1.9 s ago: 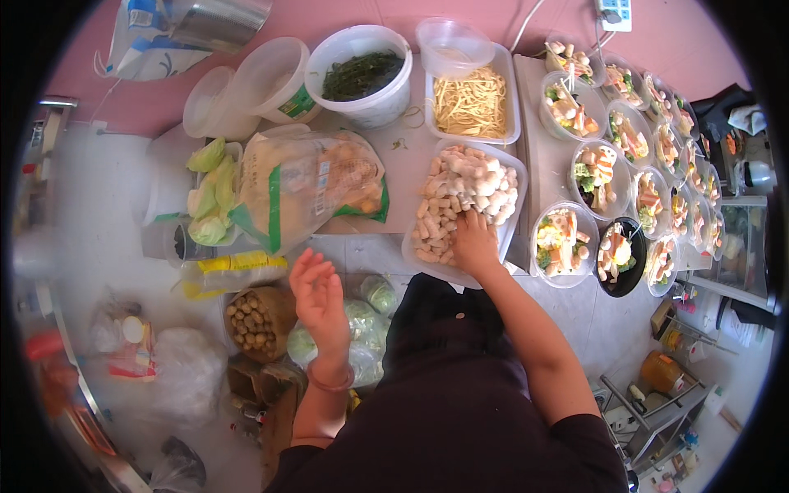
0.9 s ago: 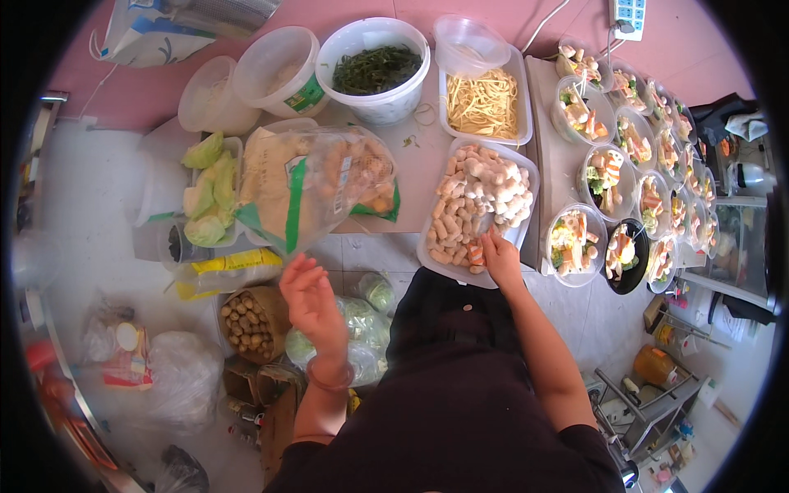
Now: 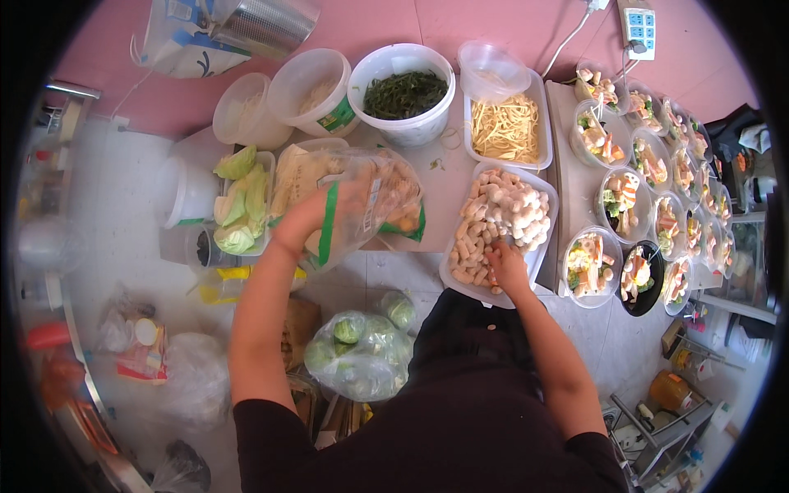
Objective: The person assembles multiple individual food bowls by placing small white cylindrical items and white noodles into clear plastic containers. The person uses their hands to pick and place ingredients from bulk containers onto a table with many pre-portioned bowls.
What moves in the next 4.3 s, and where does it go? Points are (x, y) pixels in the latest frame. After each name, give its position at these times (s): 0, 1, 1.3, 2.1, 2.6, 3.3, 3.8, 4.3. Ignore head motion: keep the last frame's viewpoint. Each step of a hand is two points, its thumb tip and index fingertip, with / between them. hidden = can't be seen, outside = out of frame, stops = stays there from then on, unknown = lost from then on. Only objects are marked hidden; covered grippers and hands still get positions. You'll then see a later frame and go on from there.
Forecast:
handful of small white cylindrical food pieces: (497, 253) (569, 273) (701, 228) (729, 173) (729, 173) hidden hidden hidden
left hand: (363, 202)/(367, 196) (530, 274)/(542, 247) (614, 245)/(615, 219) (645, 251)/(644, 231) (696, 288)/(708, 266) (500, 391)/(496, 376) (416, 375)/(401, 360) (448, 272)/(426, 262)
right hand: (488, 255)/(493, 247) (567, 251)/(557, 245) (706, 226)/(709, 213) (723, 179)/(721, 177) (665, 236)/(663, 254) (497, 327)/(492, 357) (496, 290)/(502, 282) (490, 262)/(496, 238)

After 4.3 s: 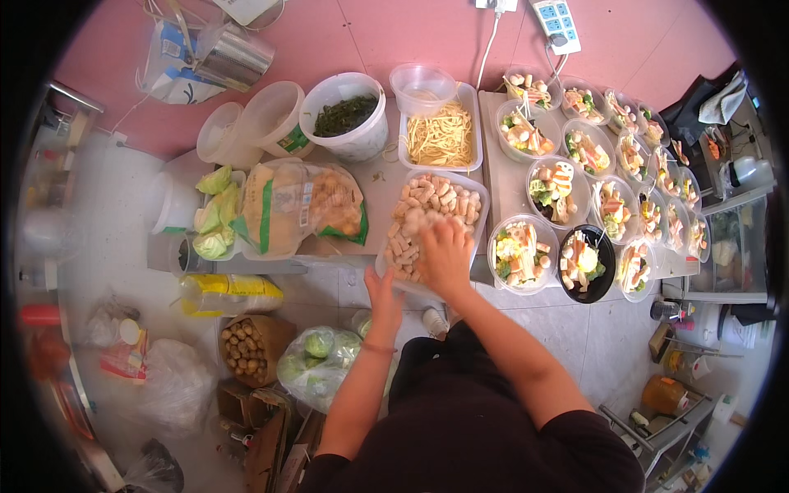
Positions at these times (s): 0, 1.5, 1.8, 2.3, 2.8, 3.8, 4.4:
clear rectangular tray of small sausages and white balls: (432, 229) (435, 235) (439, 235) (437, 239) (362, 223) (330, 229) (330, 229)
clear plastic food bag with green trim: (303, 206) (303, 206) (302, 211) (324, 180) (166, 175) (348, 157) (300, 172)
left hand: (387, 270)/(371, 265) (324, 257)/(289, 264) (323, 235)/(293, 228) (316, 188)/(325, 183) (120, 234)/(121, 214) (341, 188)/(337, 174) (227, 251)/(207, 239)
right hand: (422, 257)/(424, 233) (444, 293)/(442, 273) (446, 294)/(444, 275) (442, 297)/(446, 276) (383, 273)/(386, 255) (353, 188)/(362, 149) (322, 183)/(319, 154)

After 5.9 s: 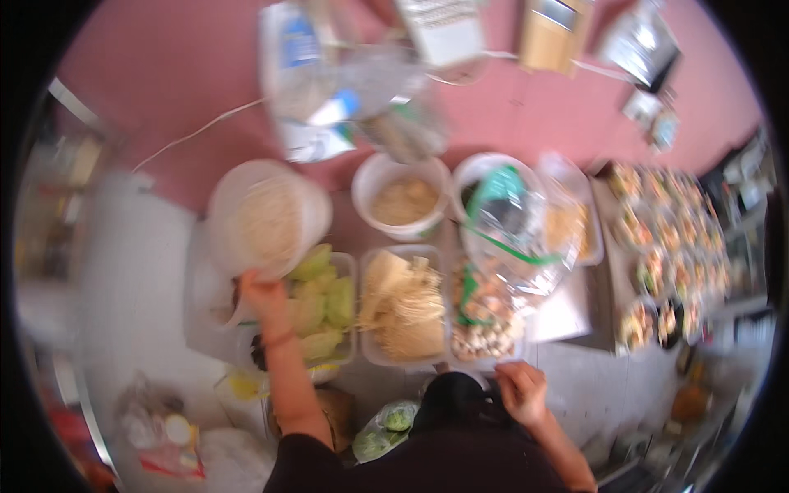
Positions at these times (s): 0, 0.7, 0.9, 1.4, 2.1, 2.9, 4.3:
round translucent tub of white noodles: (268, 219) (568, 361) (589, 334) (582, 303) stops
bunch of white noodles: hidden hidden hidden hidden (634, 302) (626, 312) (662, 271)
left hand: (251, 270)/(251, 274) (502, 405)/(503, 381) (546, 360)/(543, 327) (544, 327)/(544, 324) (540, 343)/(534, 337) (592, 319)/(593, 303) (562, 328)/(575, 312)
right hand: (505, 375)/(500, 367) (630, 387)/(635, 382) (649, 382)/(654, 376) (553, 320)/(542, 309) (631, 302)/(631, 288) (653, 305)/(656, 297) (664, 261)/(662, 259)

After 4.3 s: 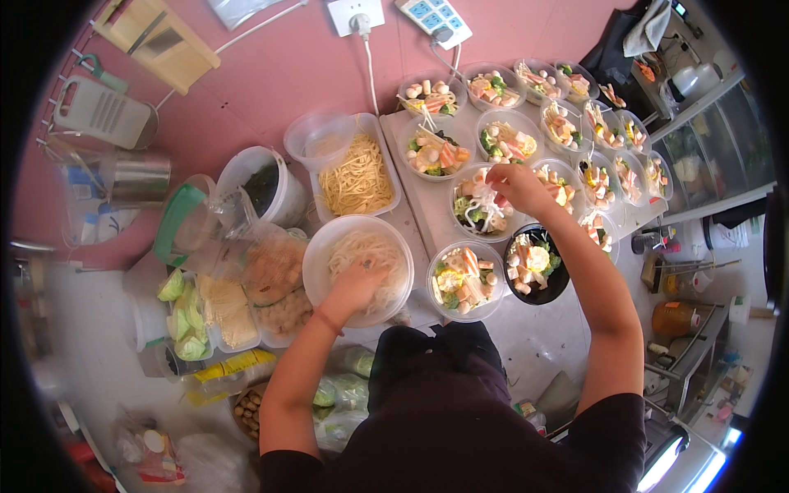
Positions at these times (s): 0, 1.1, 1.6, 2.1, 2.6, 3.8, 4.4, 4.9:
bunch of white noodles: hidden (331, 257) (293, 271) (473, 279) (465, 277) stops
bunch of white noodles: hidden hidden hidden hidden hidden (363, 134) (432, 145) (432, 145)
left hand: (371, 293)/(385, 273) (298, 260)/(298, 253) (232, 252)/(223, 243) (454, 272)/(463, 266) (360, 274)/(371, 263) (385, 121)/(389, 123) (372, 286)/(379, 269) (314, 262)/(326, 254)
right hand: (493, 184)/(490, 181) (494, 252)/(492, 249) (492, 267)/(490, 265) (495, 268)/(491, 264) (547, 262)/(542, 255) (555, 263)/(549, 258) (554, 278)/(549, 273) (549, 271)/(544, 267)

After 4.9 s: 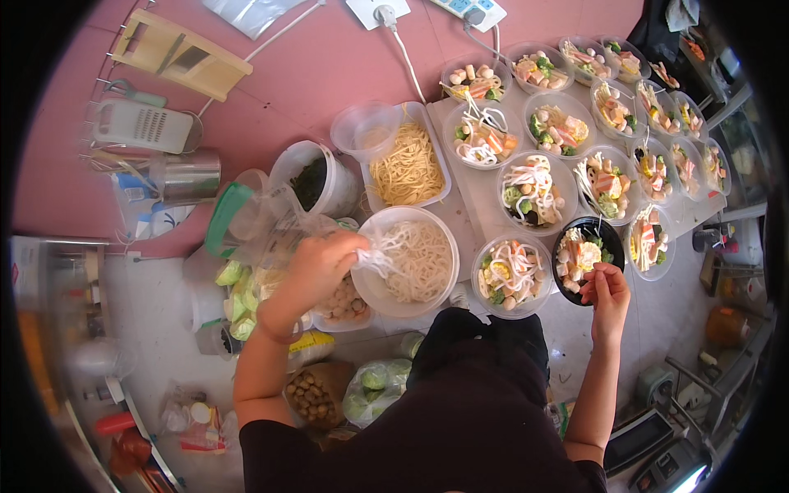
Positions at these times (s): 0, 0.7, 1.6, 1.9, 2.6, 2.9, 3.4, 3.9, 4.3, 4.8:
bunch of white noodles: (377, 259) (280, 255) (590, 247) (581, 256) stops
bunch of white noodles: hidden hidden hidden hidden hidden hidden hidden (390, 254) (341, 246) (437, 69)
left hand: (354, 255)/(365, 247) (243, 249)/(244, 233) (585, 238)/(580, 234) (611, 222)/(612, 228) (632, 249)/(646, 222) (540, 247)/(553, 245) (419, 267)/(431, 250) (367, 255)/(379, 244) (331, 231)/(322, 231) (438, 31)/(437, 38)
right hand: (600, 271)/(596, 266) (603, 271)/(599, 266) (618, 308)/(616, 301) (615, 297)/(614, 289) (623, 264)/(623, 251) (607, 272)/(607, 263) (599, 287)/(597, 278) (599, 280)/(596, 272) (597, 262)/(593, 255) (615, 273)/(612, 265)

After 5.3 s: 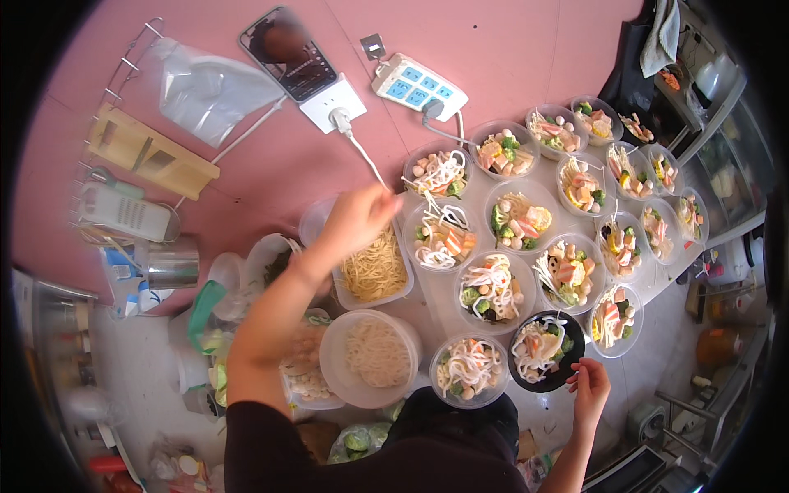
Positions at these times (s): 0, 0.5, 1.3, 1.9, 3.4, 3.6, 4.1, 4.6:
bunch of white noodles: hidden hidden (302, 330) (508, 194) (512, 210) stops
bunch of white noodles: hidden hidden hidden hidden hidden hidden (348, 366) (415, 382)
left hand: (398, 211)/(386, 214) (382, 360)/(392, 355) (256, 351)/(272, 349) (519, 179)/(527, 176) (385, 357)/(396, 339) (386, 355)/(389, 346) (317, 365)/(322, 360) (342, 363)/(353, 365)
right hand: (582, 367)/(580, 360) (549, 357)/(545, 351) (555, 365)/(552, 357) (593, 386)/(591, 379) (569, 271)/(572, 254) (569, 271)/(571, 257) (609, 305)/(606, 297) (615, 330)/(614, 318)

